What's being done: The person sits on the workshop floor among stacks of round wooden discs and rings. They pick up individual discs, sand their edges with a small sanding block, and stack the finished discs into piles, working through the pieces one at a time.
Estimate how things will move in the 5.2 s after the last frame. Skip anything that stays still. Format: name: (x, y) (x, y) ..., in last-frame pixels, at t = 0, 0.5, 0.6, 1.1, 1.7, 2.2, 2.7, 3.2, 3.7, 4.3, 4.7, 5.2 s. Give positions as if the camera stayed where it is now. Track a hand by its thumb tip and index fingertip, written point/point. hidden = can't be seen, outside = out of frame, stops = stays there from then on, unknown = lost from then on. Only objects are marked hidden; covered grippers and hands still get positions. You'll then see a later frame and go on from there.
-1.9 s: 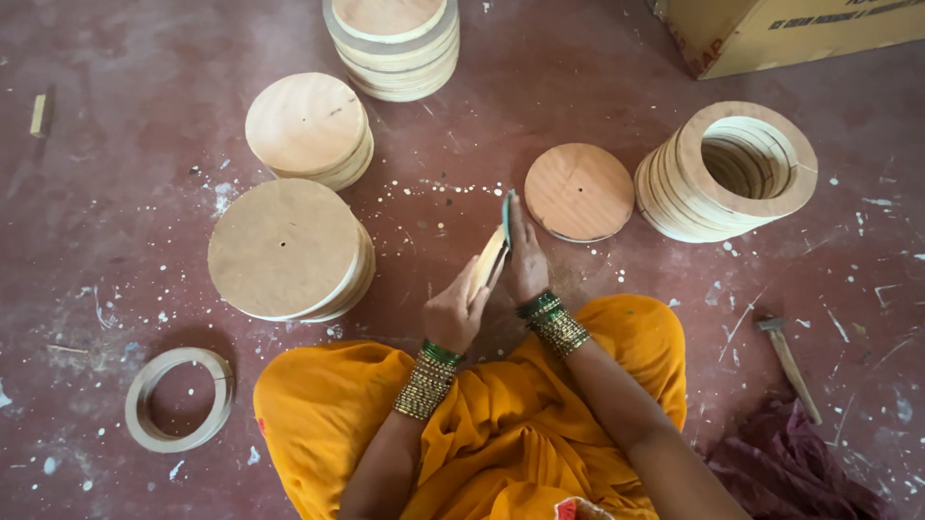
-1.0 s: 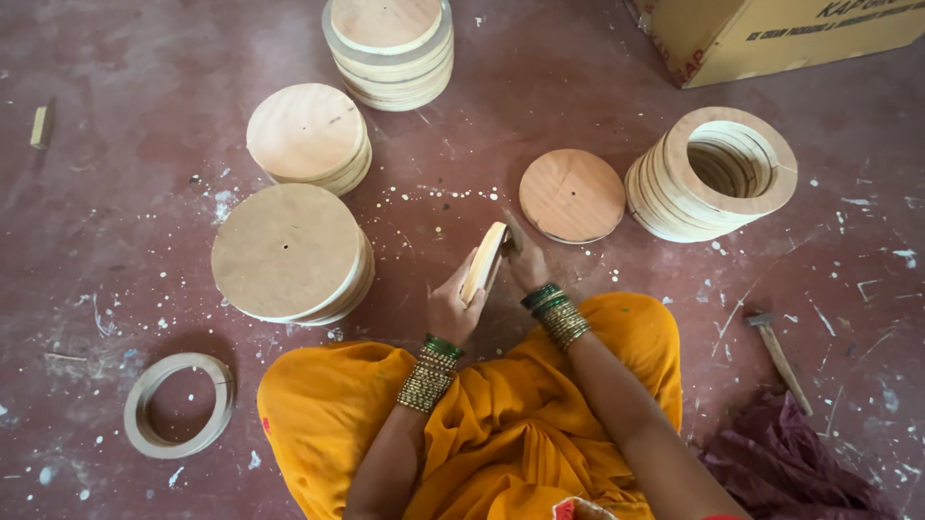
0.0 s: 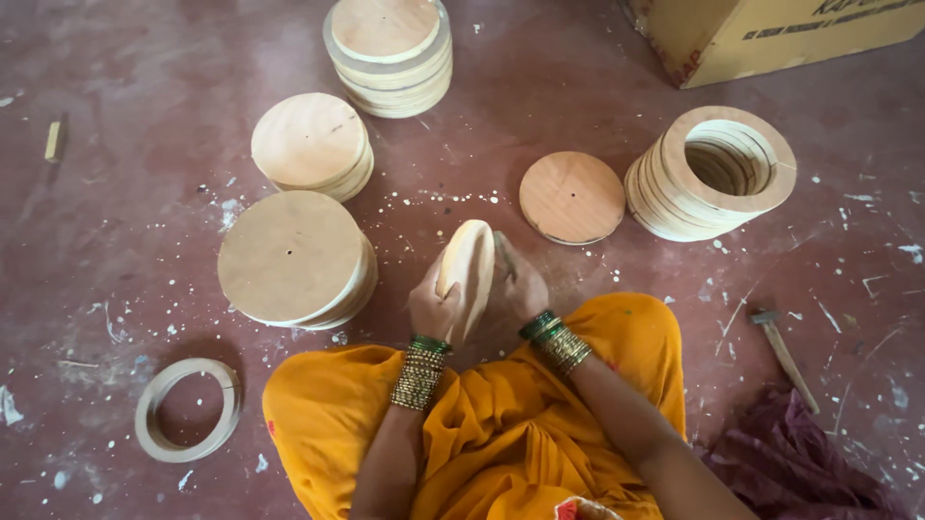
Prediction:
wooden disc marked AF: (468, 274) (478, 278) (480, 277) (485, 274) (491, 273) (481, 266) (475, 265) (475, 268) (491, 273) (495, 279) (480, 274) (489, 273)
small green sanding pad: (502, 251) (496, 253) (505, 246) (503, 246) (528, 246) (482, 259) (488, 236) (481, 241) (508, 223) (520, 258) (483, 244) (517, 254)
left hand: (453, 281)/(445, 248) (469, 288)/(462, 251) (471, 289)/(465, 252) (477, 293)/(472, 256) (477, 294)/(474, 258) (475, 281)/(464, 250) (474, 279)/(462, 248) (472, 285)/(464, 254) (494, 299)/(480, 259) (486, 304)/(477, 267) stops
right hand: (509, 274)/(501, 235) (515, 272)/(499, 238) (522, 264)/(504, 231) (520, 266)/(505, 232) (529, 258)/(514, 229) (493, 283)/(480, 247) (502, 261)/(495, 224) (496, 266)/(484, 228) (507, 253)/(506, 227) (511, 255)/(507, 227) (497, 267)/(487, 236) (510, 245)/(501, 239)

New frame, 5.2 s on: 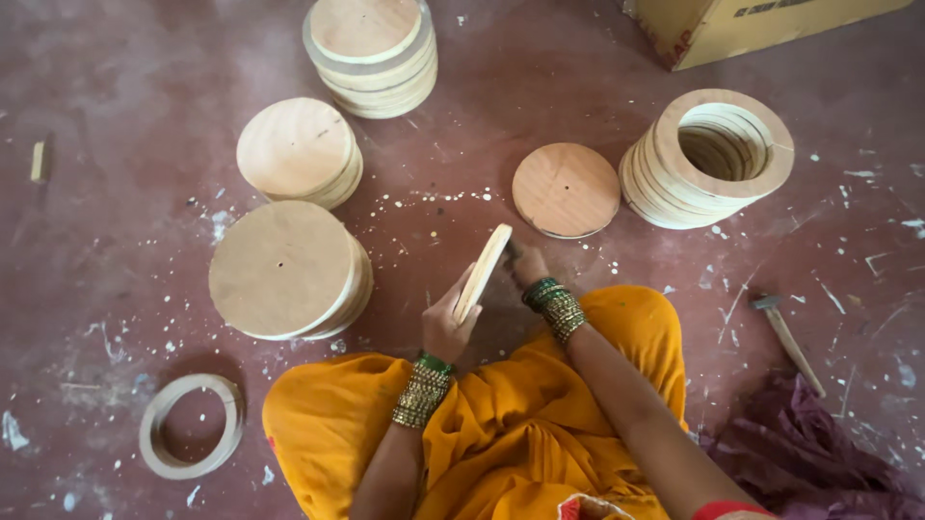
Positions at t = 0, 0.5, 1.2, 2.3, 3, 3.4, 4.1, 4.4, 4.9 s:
wooden disc marked AF: (483, 273) (473, 271) (360, 221) (274, 263) stops
small green sanding pad: (512, 250) (517, 245) (524, 238) (509, 243) (519, 242) (589, 203) (554, 189) (548, 184) (528, 208)
reddish wooden disc marked Dolphin: (567, 188) (567, 188) (567, 188) (567, 188) (567, 188) (567, 188) (566, 189) (565, 188) (544, 220)
left hand: (477, 303)/(468, 266) (474, 296)/(461, 261) (377, 270)/(380, 251) (345, 293)/(303, 242) (344, 301)/(290, 251) (364, 300)/(314, 254) (368, 300)/(321, 255) (368, 299)/(322, 254) (386, 276)/(339, 239)
right hand: (505, 241)/(495, 235) (506, 257)/(499, 231) (528, 253)/(513, 224) (514, 253)/(499, 224) (519, 254)/(520, 224) (578, 214)/(588, 193) (568, 205)/(564, 171) (562, 195)/(554, 171) (541, 220)/(529, 199)

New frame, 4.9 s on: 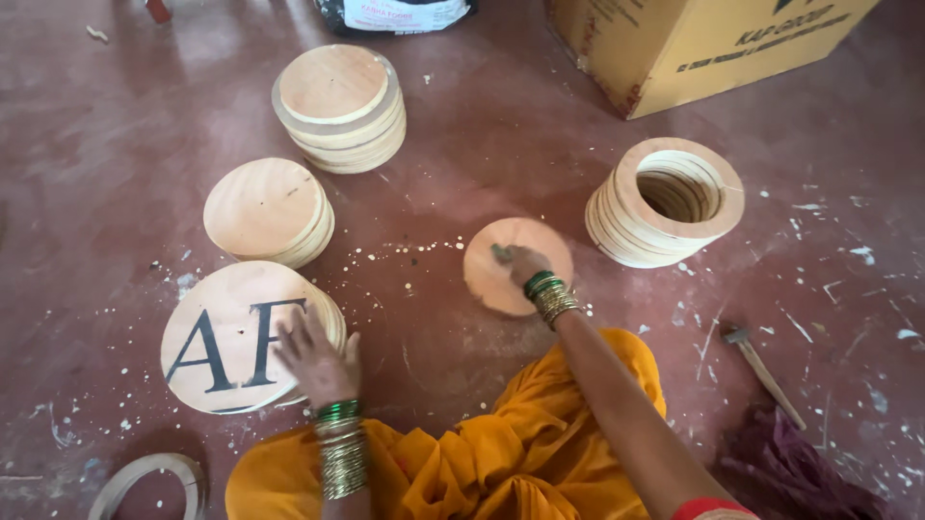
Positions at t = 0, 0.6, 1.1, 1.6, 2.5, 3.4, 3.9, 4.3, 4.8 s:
small green sanding pad: (502, 254) (495, 285) (494, 290) (483, 272) (497, 274) (476, 277) (486, 274) (522, 272) (514, 265)
reddish wooden disc marked Dolphin: (517, 266) (455, 340) (458, 343) (447, 325) (460, 324) (453, 325) (470, 326) (495, 311) (496, 291)
left hand: (361, 333)/(310, 299) (445, 338)/(389, 317) (427, 329)/(404, 328) (427, 327)/(412, 311) (445, 347)/(437, 320) (443, 342)/(430, 317) (463, 344)/(463, 309) (491, 323)/(496, 281) (486, 300)/(485, 269)
right hand: (515, 266)/(502, 246) (489, 290)/(489, 269) (492, 291)/(493, 270) (489, 283)/(477, 247) (493, 282)/(492, 270) (489, 292)/(472, 259) (490, 293)/(482, 263) (516, 290)/(514, 258) (521, 283)/(512, 248)

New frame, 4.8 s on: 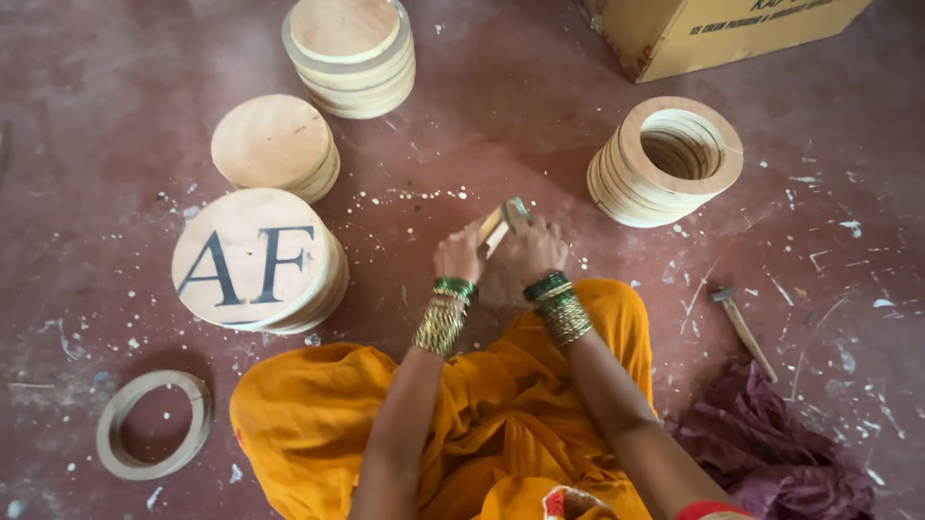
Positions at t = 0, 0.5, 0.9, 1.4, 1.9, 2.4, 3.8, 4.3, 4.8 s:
small green sanding pad: (515, 214) (531, 210) (524, 208) (501, 215) (530, 211) (493, 263) (490, 235) (493, 222) (496, 251)
reddish wooden disc marked Dolphin: (496, 235) (507, 240) (503, 232) (495, 240) (504, 233) (458, 265) (453, 267) (464, 265) (447, 273)
left hand: (486, 245)/(487, 214) (493, 247)/(501, 225) (487, 241)/(488, 217) (489, 237)/(488, 215) (493, 244)/(495, 217) (450, 284)/(440, 253) (438, 275)/(439, 252) (454, 279)/(449, 252) (432, 270)/(427, 261)
right hand: (520, 232)/(515, 197) (521, 225)/(523, 205) (515, 227)/(512, 200) (510, 232)/(499, 201) (535, 240)/(519, 201) (492, 269)/(473, 245) (492, 238)/(473, 211) (495, 230)/(485, 209) (486, 261)/(477, 247)

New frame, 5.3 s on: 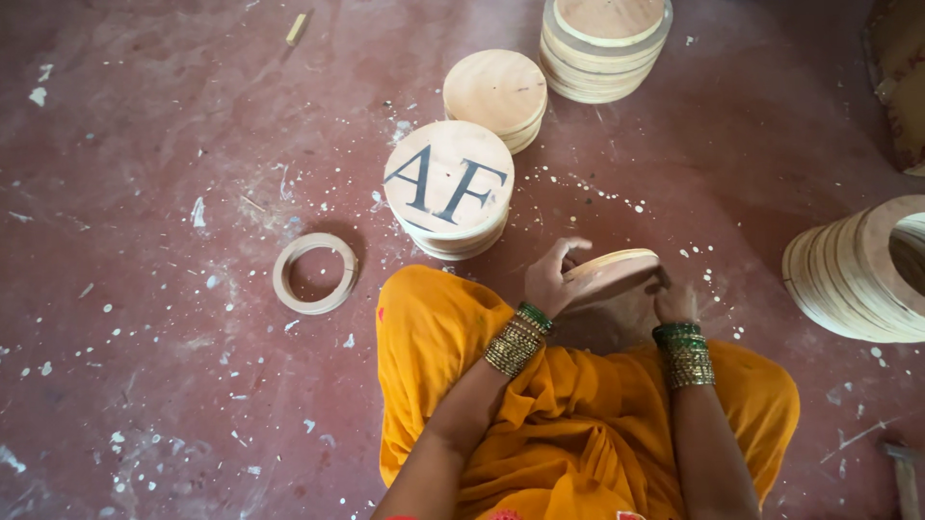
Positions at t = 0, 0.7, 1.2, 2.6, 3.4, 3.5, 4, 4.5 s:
small green sanding pad: (661, 276) (660, 292) (694, 261) (659, 275) (655, 275) (645, 272) (639, 248) (621, 263)
reddish wooden disc marked Dolphin: (606, 279) (620, 290) (637, 286) (433, 164) (438, 174) stops
left hand: (595, 269)/(585, 251) (597, 275)/(601, 271) (612, 308)/(624, 271) (456, 183)/(475, 161) (506, 216)/(504, 173) (534, 218)/(534, 176) (575, 121)/(542, 96) (518, 36)/(487, 34)
right hand: (655, 275)/(646, 253) (645, 279)/(642, 262) (684, 268)/(689, 235) (660, 280)/(654, 256) (654, 277)/(643, 248) (646, 275)/(634, 245) (637, 256)/(664, 230) (621, 283)/(646, 252)

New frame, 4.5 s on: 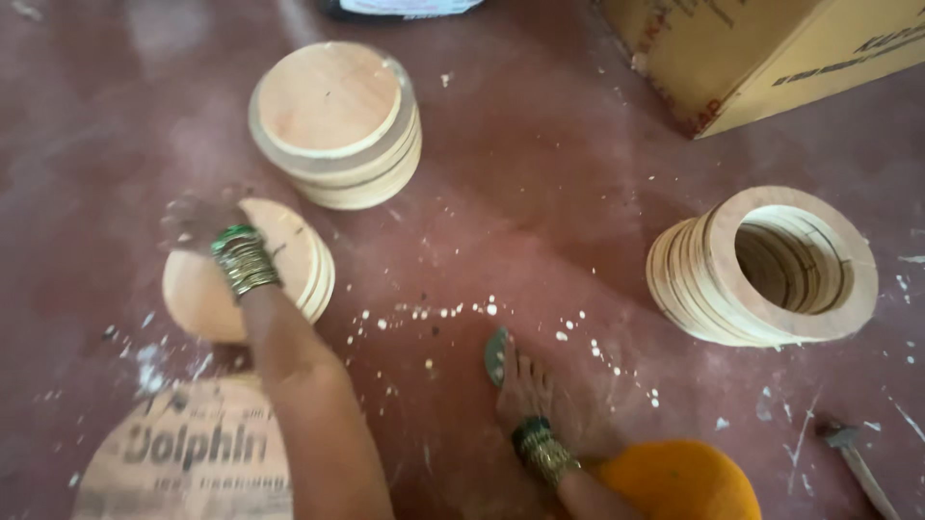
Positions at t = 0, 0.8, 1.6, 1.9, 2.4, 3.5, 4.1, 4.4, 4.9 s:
small green sanding pad: (497, 357) (497, 356) (513, 342) (565, 339) (579, 386) (601, 437) (563, 353) (561, 349) (601, 345)
short stack of pale wooden discs: (249, 272) (246, 275) (384, 327) (434, 366) (487, 408) (498, 476) (482, 389) (482, 388) (517, 374)
left hand: (223, 173)/(181, 183) (196, 188)/(179, 217) (350, 235)/(324, 262) (378, 275)/(357, 316) (433, 375)/(406, 393) (431, 435)/(417, 424) (426, 366)/(438, 368) (405, 365)/(430, 368) (441, 372)/(449, 370)
right hand: (509, 378)/(515, 332) (462, 396)/(457, 341) (507, 354)/(524, 317) (564, 317)/(533, 326) (563, 376)/(563, 355) (578, 410)/(591, 375) (536, 342)/(538, 347) (538, 347)/(538, 347) (591, 329)/(595, 310)

